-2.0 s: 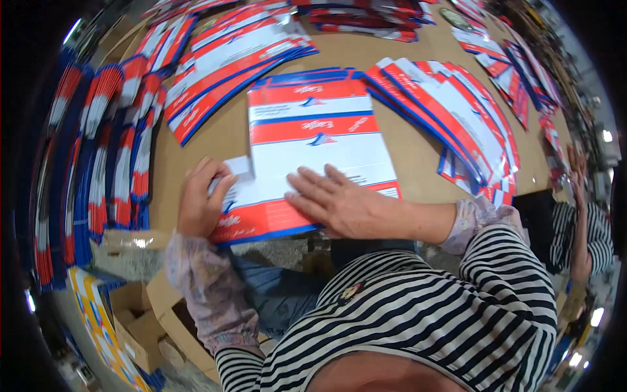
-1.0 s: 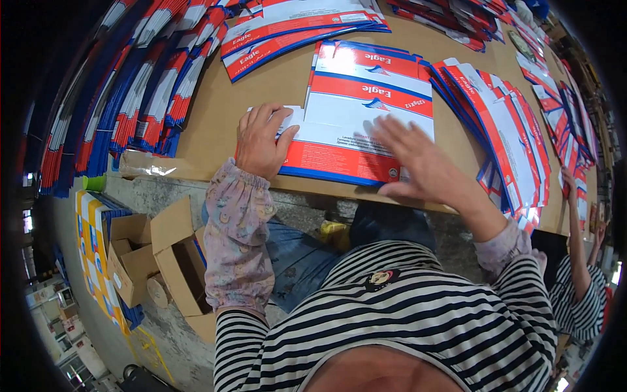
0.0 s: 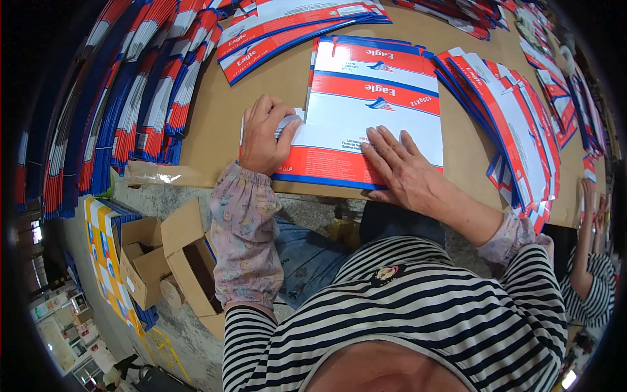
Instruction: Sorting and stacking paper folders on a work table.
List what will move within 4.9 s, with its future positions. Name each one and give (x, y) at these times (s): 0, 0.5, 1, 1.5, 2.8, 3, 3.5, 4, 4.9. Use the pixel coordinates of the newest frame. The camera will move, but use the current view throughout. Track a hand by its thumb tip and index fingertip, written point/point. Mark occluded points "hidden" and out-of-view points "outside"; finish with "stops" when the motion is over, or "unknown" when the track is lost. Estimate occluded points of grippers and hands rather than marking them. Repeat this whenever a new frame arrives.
red, white and blue Eagle folder: (366, 122) (372, 107) (527, 63) (509, 117) (509, 117) hidden hidden hidden hidden
red, white and blue Eagle folder: hidden hidden (363, 118) (365, 124) (573, 83) (498, 107) (493, 114) (493, 114) hidden
red, white and blue Eagle folder: hidden hidden hidden hidden (371, 119) (371, 119) (369, 117) (437, 42) (498, 113)
left hand: (294, 124)/(289, 116) (274, 113)/(280, 112) (292, 135)/(281, 121) (307, 133)/(298, 119) (298, 132)/(294, 116) (300, 137)/(293, 117) (298, 135)/(290, 117) (233, 121)/(239, 113) (307, 134)/(299, 111)
right hand: (372, 195)/(366, 143) (417, 170)/(388, 137) (542, 129)/(541, 97) (434, 148)/(429, 104) (572, 131)/(575, 99) (505, 140)/(504, 119) (376, 189)/(367, 146) (512, 108)/(503, 63) (388, 195)/(380, 141)

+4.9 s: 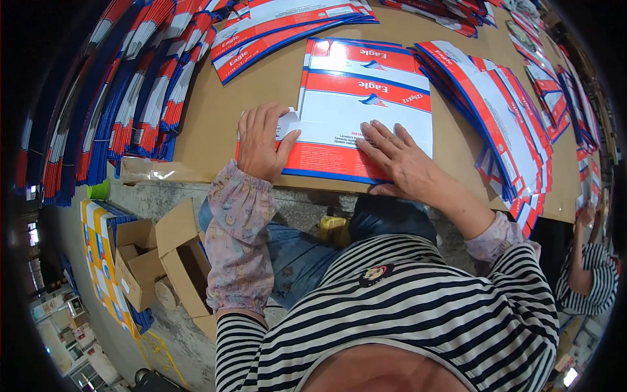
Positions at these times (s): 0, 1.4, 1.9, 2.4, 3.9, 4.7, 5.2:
red, white and blue Eagle folder: (361, 118) (478, 103) stops
red, white and blue Eagle folder: hidden (357, 124) (358, 123) (358, 122) (279, 11) (282, 31) (282, 31)
left hand: (293, 132)/(285, 110) (293, 136)/(285, 116) (291, 134)/(278, 120) (286, 133)/(280, 127) (280, 144)/(271, 124) (284, 138)/(273, 119) (274, 128)/(270, 125)
right hand: (374, 191)/(364, 138) (471, 140)/(476, 111) (375, 196)/(361, 146) (374, 184)/(358, 153) (342, 12)/outside (366, 192)/(350, 140) (369, 177)/(348, 150)

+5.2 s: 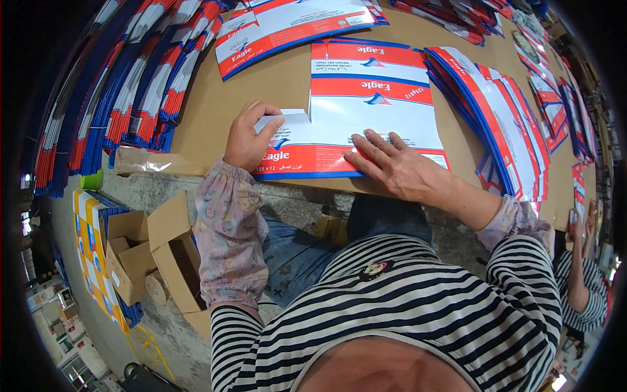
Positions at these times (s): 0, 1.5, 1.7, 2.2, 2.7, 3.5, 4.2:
red, white and blue Eagle folder: (364, 116) (310, 23) (310, 23) (310, 23) hidden hidden hidden
red, white and blue Eagle folder: hidden (372, 121) (370, 118) outside (307, 30) (318, 25) (321, 19)
stack of Eagle folders: (299, 24) (299, 24) (299, 24) (299, 24) (299, 24) (315, 16) (317, 14)
left hand: (279, 122)/(276, 118) (293, 129)/(285, 118) (273, 119)/(269, 109) (184, 93)/(194, 86) (208, 55)/(208, 60) (243, 32)/(222, 33) (247, 31)/(227, 30)
right hand: (373, 177)/(354, 149) (358, 187)/(341, 145) (354, 180)/(325, 157) (498, 33)/outside (345, 30)/(355, 7) (358, 5)/outside outside/(368, 5)

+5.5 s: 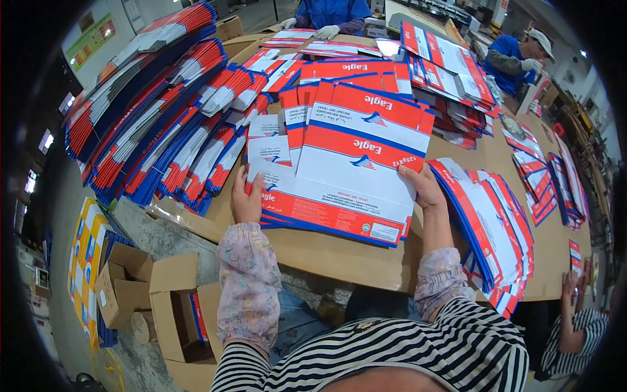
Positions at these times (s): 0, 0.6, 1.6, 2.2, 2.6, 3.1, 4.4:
stack of Eagle folders: (348, 165) (362, 156) (371, 182) (385, 159) (385, 164) (380, 195) (379, 173)
left hand: (258, 176)/(241, 167) (235, 200)/(230, 184) (249, 204)/(244, 189) (256, 197)/(254, 186) (255, 193)/(259, 181) (251, 192)/(261, 180) (256, 183)/(257, 177)
right hand: (399, 168)/(398, 155) (414, 185)/(413, 162) (457, 170)/(433, 143) (478, 156)/(464, 143) (481, 168)/(478, 158) (477, 160)/(476, 149) (470, 162)/(452, 140)

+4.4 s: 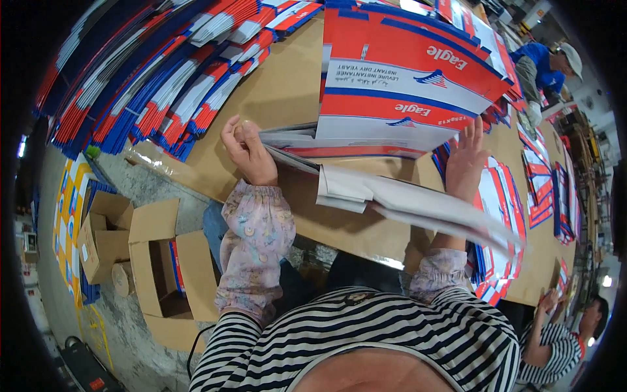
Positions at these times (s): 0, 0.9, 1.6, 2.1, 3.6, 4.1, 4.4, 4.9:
stack of Eagle folders: (392, 132) (371, 130) (395, 140) (536, 34) (494, 42) (490, 49) (472, 34) (475, 39)
left hand: (246, 124)/(248, 117) (224, 123)/(250, 116) (260, 62)/(275, 73) (285, 112)/(283, 110) (466, 13)/(456, 9) (582, 76)/(586, 123) (552, 119)/(560, 141) (443, 199)/(448, 201)
right hand: (491, 147)/(475, 118) (420, 170)/(431, 144) (440, 175)/(433, 158) (547, 56)/(540, 50) (525, 78)/(508, 66) (504, 61)/(501, 66) (499, 53)/(496, 58) (506, 56)/(507, 62)

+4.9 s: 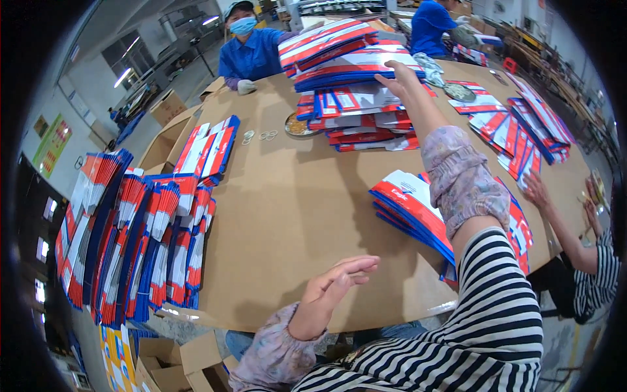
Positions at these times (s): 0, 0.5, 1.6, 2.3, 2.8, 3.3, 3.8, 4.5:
stack of Eagle folders: (358, 69) (366, 78) stops
stack of Eagle folders: (431, 214) (431, 214) (492, 241) (507, 239) (498, 275) (540, 280) (417, 313) (389, 265)
left hand: (348, 279)/(374, 265) (384, 262)/(396, 262) (423, 220)/(422, 212) (469, 226)/(457, 213) (473, 259)/(459, 234) (418, 256)/(381, 204) (336, 251)/(300, 211) (338, 255)/(286, 209)
right hand: (387, 61)/(396, 63) (483, 144)/(492, 141) (517, 199)/(514, 203) (527, 242)/(527, 237) (515, 284)/(517, 280) (522, 229)/(523, 217) (462, 193)/(508, 161) (379, 256)/(392, 188)

